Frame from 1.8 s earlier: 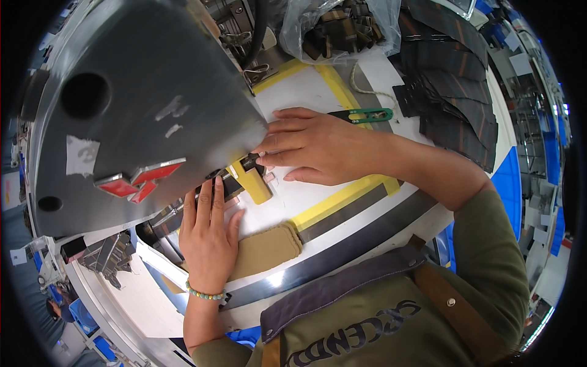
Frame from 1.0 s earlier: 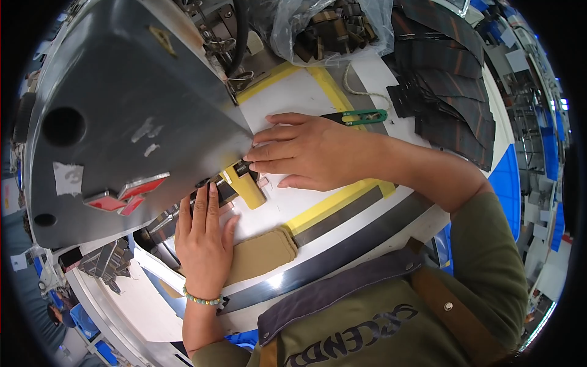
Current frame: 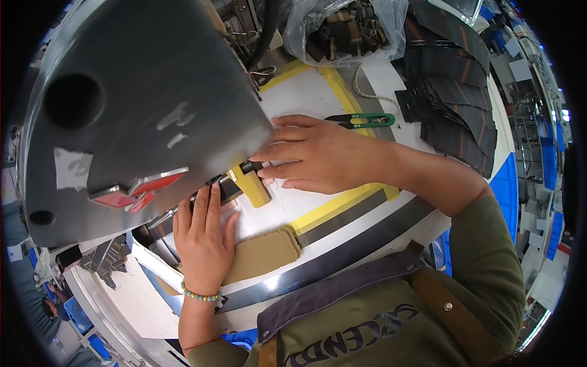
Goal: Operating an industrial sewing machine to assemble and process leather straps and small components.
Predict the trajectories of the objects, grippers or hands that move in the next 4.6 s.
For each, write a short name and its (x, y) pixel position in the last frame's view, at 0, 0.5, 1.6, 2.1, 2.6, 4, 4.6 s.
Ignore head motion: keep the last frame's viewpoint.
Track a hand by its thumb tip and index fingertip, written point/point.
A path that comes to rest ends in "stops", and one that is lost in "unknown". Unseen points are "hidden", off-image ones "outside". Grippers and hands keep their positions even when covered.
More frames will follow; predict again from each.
plaid strap with white and tan end pieces: (168, 220) (168, 218) (171, 214) (179, 212) (179, 212) (173, 208) (166, 212)
small dark fabric loop: hidden hidden (341, 20) (272, 223) hidden (252, 156) (242, 163)
right hand: (284, 186)/(265, 176) (285, 179)/(269, 165) (357, 38)/(341, 27) (296, 228)/(281, 219) (304, 221)/(294, 217) (288, 167)/(273, 156) (280, 177)/(262, 165)

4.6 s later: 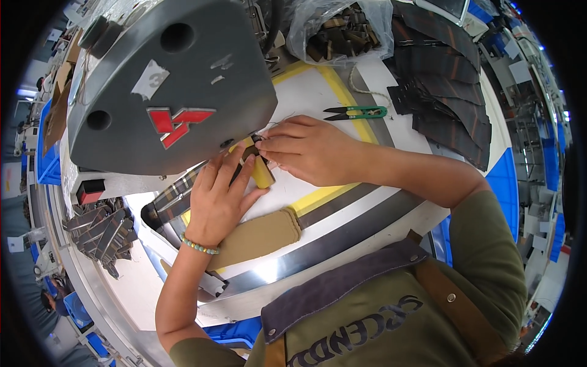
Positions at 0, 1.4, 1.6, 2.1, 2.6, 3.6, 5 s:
plaid strap with white and tan end pieces: (176, 195) (173, 188) (172, 186) (193, 183) (190, 182) (202, 181) (199, 177)
small dark fabric loop: (249, 151) (258, 133) (257, 135) (255, 143) (255, 143) hidden hidden
left hand: (259, 191)/(249, 156) (253, 168)/(242, 135) (256, 173)/(248, 138) (173, 276)/(172, 253) (217, 278)/(211, 269) (285, 224)/(288, 211) (263, 181)/(264, 150)
right hand: (283, 167)/(267, 155) (278, 140)/(267, 110) (282, 145)/(269, 115) (295, 150)/(279, 121) (297, 149)/(281, 121) (289, 179)/(268, 138) (272, 129)/(272, 123)

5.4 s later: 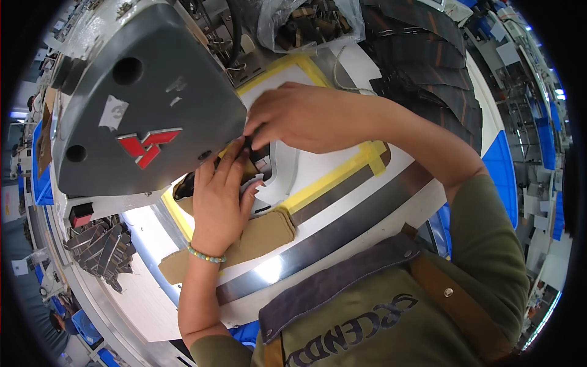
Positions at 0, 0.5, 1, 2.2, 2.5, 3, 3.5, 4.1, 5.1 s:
plaid strap with white and tan end pieces: (188, 186) (187, 189) (182, 192) (223, 154) (220, 155) (222, 154) (218, 171) (218, 168) (187, 185)
left hand: (253, 183)/(245, 153) (243, 194)/(246, 158) (242, 186)/(237, 156) (223, 168)/(217, 145) (216, 160)/(210, 144) (225, 169)/(218, 149) (233, 154)/(227, 166) (228, 149)/(227, 159) (245, 168)/(237, 137)
right hand: (281, 138)/(258, 145) (283, 153)/(263, 161) (283, 151)/(262, 155) (264, 124)/(245, 127) (263, 125)/(246, 126) (272, 148)/(249, 150) (282, 152)/(254, 152) (279, 155)/(255, 156) (279, 155)/(258, 149)

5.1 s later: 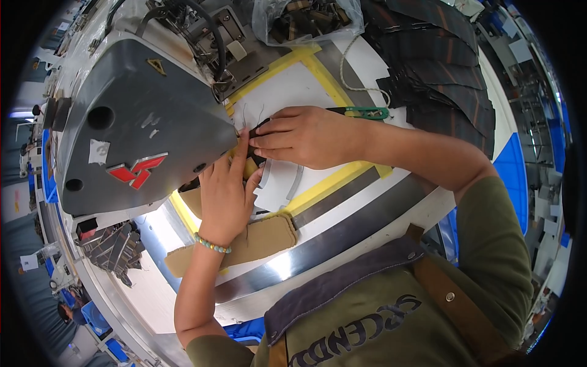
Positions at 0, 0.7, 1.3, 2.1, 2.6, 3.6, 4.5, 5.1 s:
plaid strap with white and tan end pieces: (194, 184) (189, 190) (191, 186) (232, 167) (232, 163) (238, 174) (216, 171) (213, 170)
left hand: (250, 169)/(241, 138) (245, 188)/(232, 155) (241, 199)/(234, 154) (228, 180)/(221, 147) (226, 177)/(219, 146) (232, 187)/(227, 146) outside (224, 301)/(212, 291)
right hand: (284, 156)/(263, 150) (287, 157)/(258, 153) (282, 157)/(258, 153) (266, 133)/(248, 130) (270, 129)/(249, 127) (276, 142)/(254, 134) (280, 136)/(256, 129) (280, 139)/(256, 132)

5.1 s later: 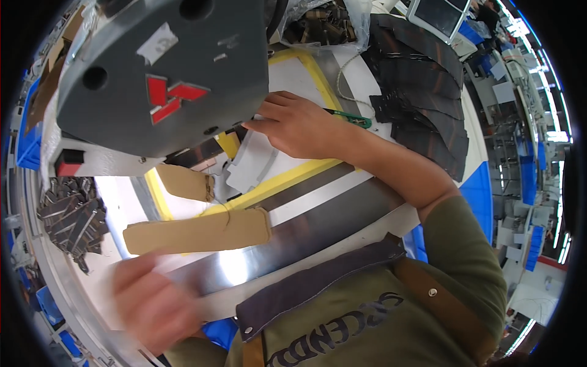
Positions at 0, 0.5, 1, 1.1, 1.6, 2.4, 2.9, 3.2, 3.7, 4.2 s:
plaid strap with white and tan end pieces: (197, 154) (200, 154) (198, 155) (199, 155) (210, 154) stops

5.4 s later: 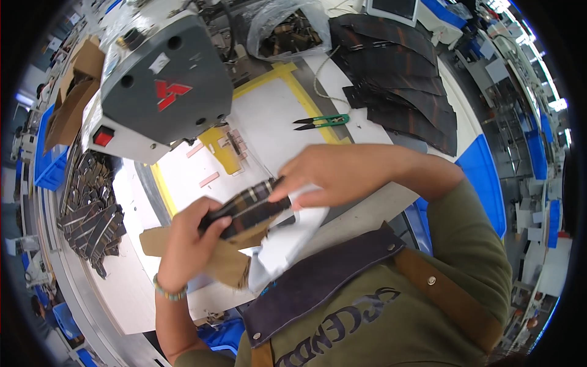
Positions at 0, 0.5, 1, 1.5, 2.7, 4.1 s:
plaid strap with white and tan end pieces: (248, 209) (241, 206) (195, 195) (269, 187) hidden hidden
green thread snips: (323, 122) (288, 114) (262, 139) (326, 109) stops
stack of tan strap pieces: (197, 239) (197, 239) (197, 239) hidden (188, 226) (196, 226)
left hand: (223, 221)/(217, 216) (214, 221)/(206, 213) (170, 210)/(165, 204) (216, 190)/(212, 182) (227, 210)/(207, 178) (223, 206)/(204, 187)
right hand: (299, 202)/(275, 194) (298, 117)/(285, 107) (253, 155)/(256, 149) (312, 184)/(277, 156) (527, 141)/(518, 109) (416, 71)/(410, 59)

